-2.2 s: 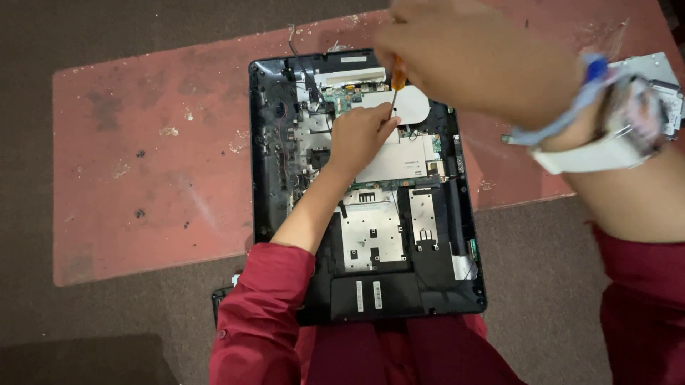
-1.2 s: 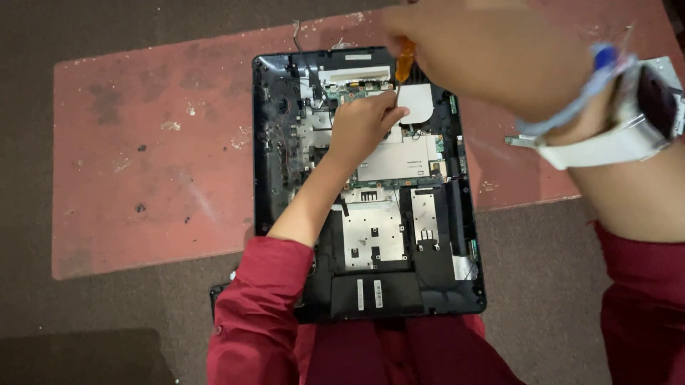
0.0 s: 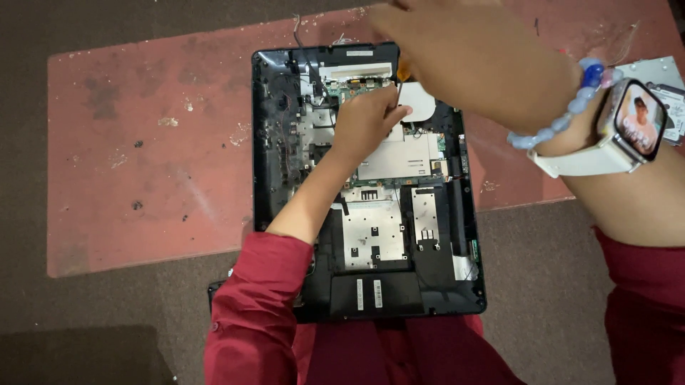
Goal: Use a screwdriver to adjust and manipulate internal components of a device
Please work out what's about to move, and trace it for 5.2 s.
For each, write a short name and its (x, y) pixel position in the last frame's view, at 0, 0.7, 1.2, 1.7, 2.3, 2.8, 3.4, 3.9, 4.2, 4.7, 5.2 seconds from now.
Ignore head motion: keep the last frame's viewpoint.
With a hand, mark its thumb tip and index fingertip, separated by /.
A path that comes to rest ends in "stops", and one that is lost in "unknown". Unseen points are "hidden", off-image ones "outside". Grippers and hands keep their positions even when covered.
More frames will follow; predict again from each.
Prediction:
translucent orange-handled screwdriver: (404, 73) (340, 33) (329, 34) (364, 30) (335, 54) (349, 59) (368, 62) (376, 75) (347, 84) (357, 52) (353, 56)
left hand: (408, 108)/(385, 113) (361, 82)/(354, 97) (345, 85)/(337, 100) (346, 81)/(348, 79) (348, 86)/(350, 99) (353, 90)/(348, 105) (363, 95)/(352, 108) (374, 102)/(363, 105) (369, 103)/(372, 94) (371, 87)/(361, 90) (368, 89)/(361, 95)
right hand: (422, 36)/(404, 30) (322, 25)/outside (324, 39)/outside (382, 34)/(363, 11) (367, 51)/(363, 42) (372, 55)/(363, 45) (367, 52)/(362, 48) outside (298, 10)/(322, 54) (358, 19)/(364, 30) (334, 39)/(371, 15)

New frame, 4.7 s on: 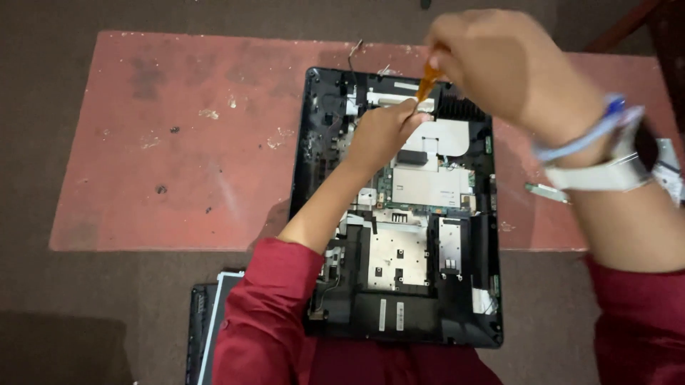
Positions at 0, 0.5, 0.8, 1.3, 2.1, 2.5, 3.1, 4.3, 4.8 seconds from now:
translucent orange-handled screwdriver: (426, 83) (422, 86) (429, 90) (434, 91) (425, 110) (438, 129) (594, 167) hidden hidden
silver metal shield plate: (430, 163) (430, 163) (430, 163) (430, 163) (430, 163) (430, 163) (432, 163) (252, 216) (245, 329)
left hand: (426, 116)/(412, 118) (423, 118)/(412, 122) (425, 123)/(419, 110) (425, 122)/(420, 115) (426, 126)/(408, 139) (436, 140)/(429, 136) (417, 164)/(418, 146) (243, 228)/(240, 226) (236, 340)/(224, 332)
right hand: (445, 55)/(447, 65) (420, 68)/(459, 54) (421, 71)/(466, 58) (443, 56)/(463, 65) (464, 91)/(446, 112) (448, 116)/(469, 104) (625, 199)/(626, 202) unknown

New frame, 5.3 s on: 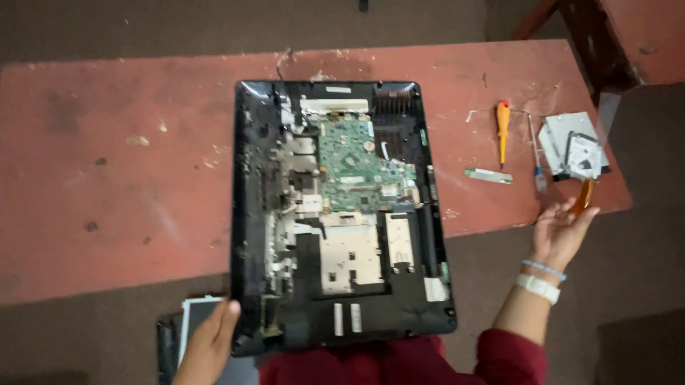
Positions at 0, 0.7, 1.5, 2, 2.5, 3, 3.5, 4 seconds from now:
translucent orange-handled screwdriver: (588, 186) (560, 259) (495, 155) (470, 140) (232, 122) (228, 125) (238, 126) (243, 126)
open black computer chassis: (337, 212) (400, 180) (398, 195) stops
silver coin cell battery: (368, 147) (368, 147) (368, 147) (368, 147) (368, 147) (335, 159) stops
left hand: (235, 307)/(238, 296) (256, 96)/(229, 92) (269, 215)/(268, 185) (314, 170)/(282, 133) (261, 109)/(293, 111) (249, 112)/(284, 120) (257, 110)/(295, 123) (260, 112)/(296, 125)
right hand: (598, 210)/(583, 204) (566, 285)/(553, 262) (535, 162)/(532, 170) (546, 120)/(527, 106) (343, 162)/(338, 147) (334, 163)/(334, 153) stops

